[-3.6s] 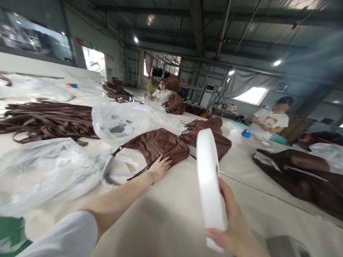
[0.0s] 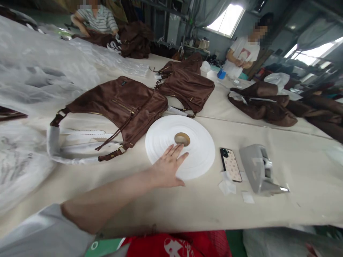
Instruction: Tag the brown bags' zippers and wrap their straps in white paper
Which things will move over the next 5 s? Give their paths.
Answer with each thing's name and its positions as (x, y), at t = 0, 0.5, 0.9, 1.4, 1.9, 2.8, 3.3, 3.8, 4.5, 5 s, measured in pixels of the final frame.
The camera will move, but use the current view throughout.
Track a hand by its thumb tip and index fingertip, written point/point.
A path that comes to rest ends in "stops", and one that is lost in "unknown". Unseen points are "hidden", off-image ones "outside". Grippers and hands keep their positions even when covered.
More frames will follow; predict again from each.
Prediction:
large roll of white paper strip: (181, 145) (178, 147) (186, 173) (194, 179) (191, 186) (190, 186) (190, 186) (190, 189) stops
pink thread snips: hidden hidden hidden (240, 239) outside outside outside outside (209, 256) outside
left hand: (183, 186)/(186, 154) (176, 187)/(183, 151) (184, 241)/(196, 185) (193, 249)/(206, 194) outside/(206, 204) outside/(206, 205) outside/(204, 206) outside/(197, 253) outside outside/(197, 254)

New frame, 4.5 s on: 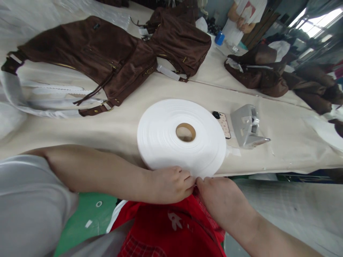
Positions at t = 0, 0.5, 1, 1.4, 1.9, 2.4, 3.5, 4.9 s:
pink thread snips: (196, 186) (198, 186) (199, 187) (200, 189) (197, 187) (200, 187) (209, 206) (198, 190)
left hand: (189, 189)/(189, 187) (187, 187)/(186, 185) (186, 187)/(190, 182) (178, 182)/(194, 163) (179, 179)/(194, 163) (179, 179)/(194, 163) (184, 187)/(197, 181) (188, 187)/(187, 188)
right hand: (209, 188)/(203, 192) (203, 186)/(201, 190) (204, 186)/(201, 178) (205, 187)/(203, 185) (201, 185)/(200, 184) (203, 189)/(204, 185) (210, 208)/(212, 211) (205, 195)/(200, 194)

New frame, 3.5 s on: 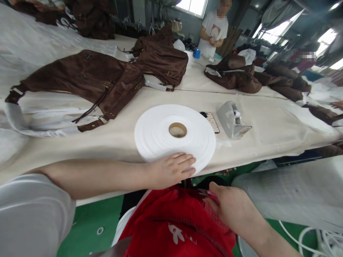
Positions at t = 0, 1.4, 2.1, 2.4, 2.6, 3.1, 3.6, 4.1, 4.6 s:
large roll of white paper strip: (176, 136) (179, 136) (180, 137) (180, 137) (180, 137) (181, 138) stops
pink thread snips: (209, 194) (196, 180) (200, 168) (196, 174) (195, 175) (193, 179) (195, 176) (204, 177) (197, 175)
left hand: (183, 180)/(194, 172) (186, 179)/(186, 180) (186, 177)/(186, 175) (186, 176)/(186, 175) (185, 176)/(185, 175) (185, 177)/(184, 176) stops
right hand: (211, 195)/(213, 198) (203, 183)/(198, 184) (204, 175)/(198, 170) (199, 176)/(196, 174) (196, 176)/(193, 172) (196, 176)/(190, 172) (199, 180)/(197, 176) (207, 180)/(208, 178) (199, 177)/(198, 177)

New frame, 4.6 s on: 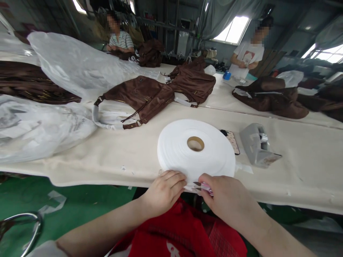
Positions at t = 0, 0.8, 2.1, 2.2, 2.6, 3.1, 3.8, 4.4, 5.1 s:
pink thread snips: (203, 187) (200, 186) (197, 189) (195, 189) (192, 191) (195, 189) (196, 189) (194, 190) (196, 193)
right hand: (205, 190)/(204, 190) (201, 187)/(201, 187) (201, 189)/(201, 192) (201, 188)/(198, 189) (200, 189)/(195, 188) (197, 188)/(196, 189) (197, 189)/(198, 192) (200, 189)/(197, 190) (202, 192)/(201, 196)

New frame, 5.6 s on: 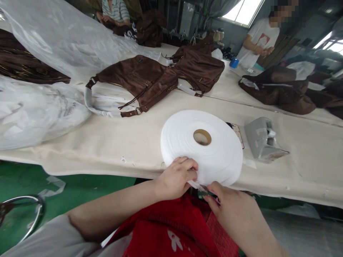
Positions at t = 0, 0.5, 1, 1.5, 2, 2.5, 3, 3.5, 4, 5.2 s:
pink thread snips: (211, 194) (209, 197) (203, 191) (205, 192) (206, 193) (207, 193) (209, 200) (205, 198) (202, 194) hidden

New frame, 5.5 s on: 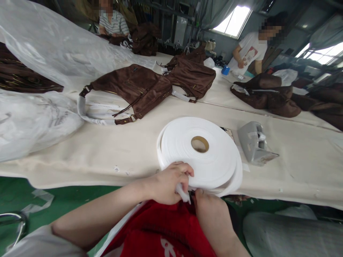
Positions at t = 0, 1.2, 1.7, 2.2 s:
large roll of white paper strip: (199, 151) (196, 156) (191, 152) (181, 148)
pink thread snips: hidden hidden (170, 180) (168, 173)
left hand: (182, 196)/(184, 195) (66, 38)/(65, 32) (23, 56)/(21, 52) (11, 102)/outside

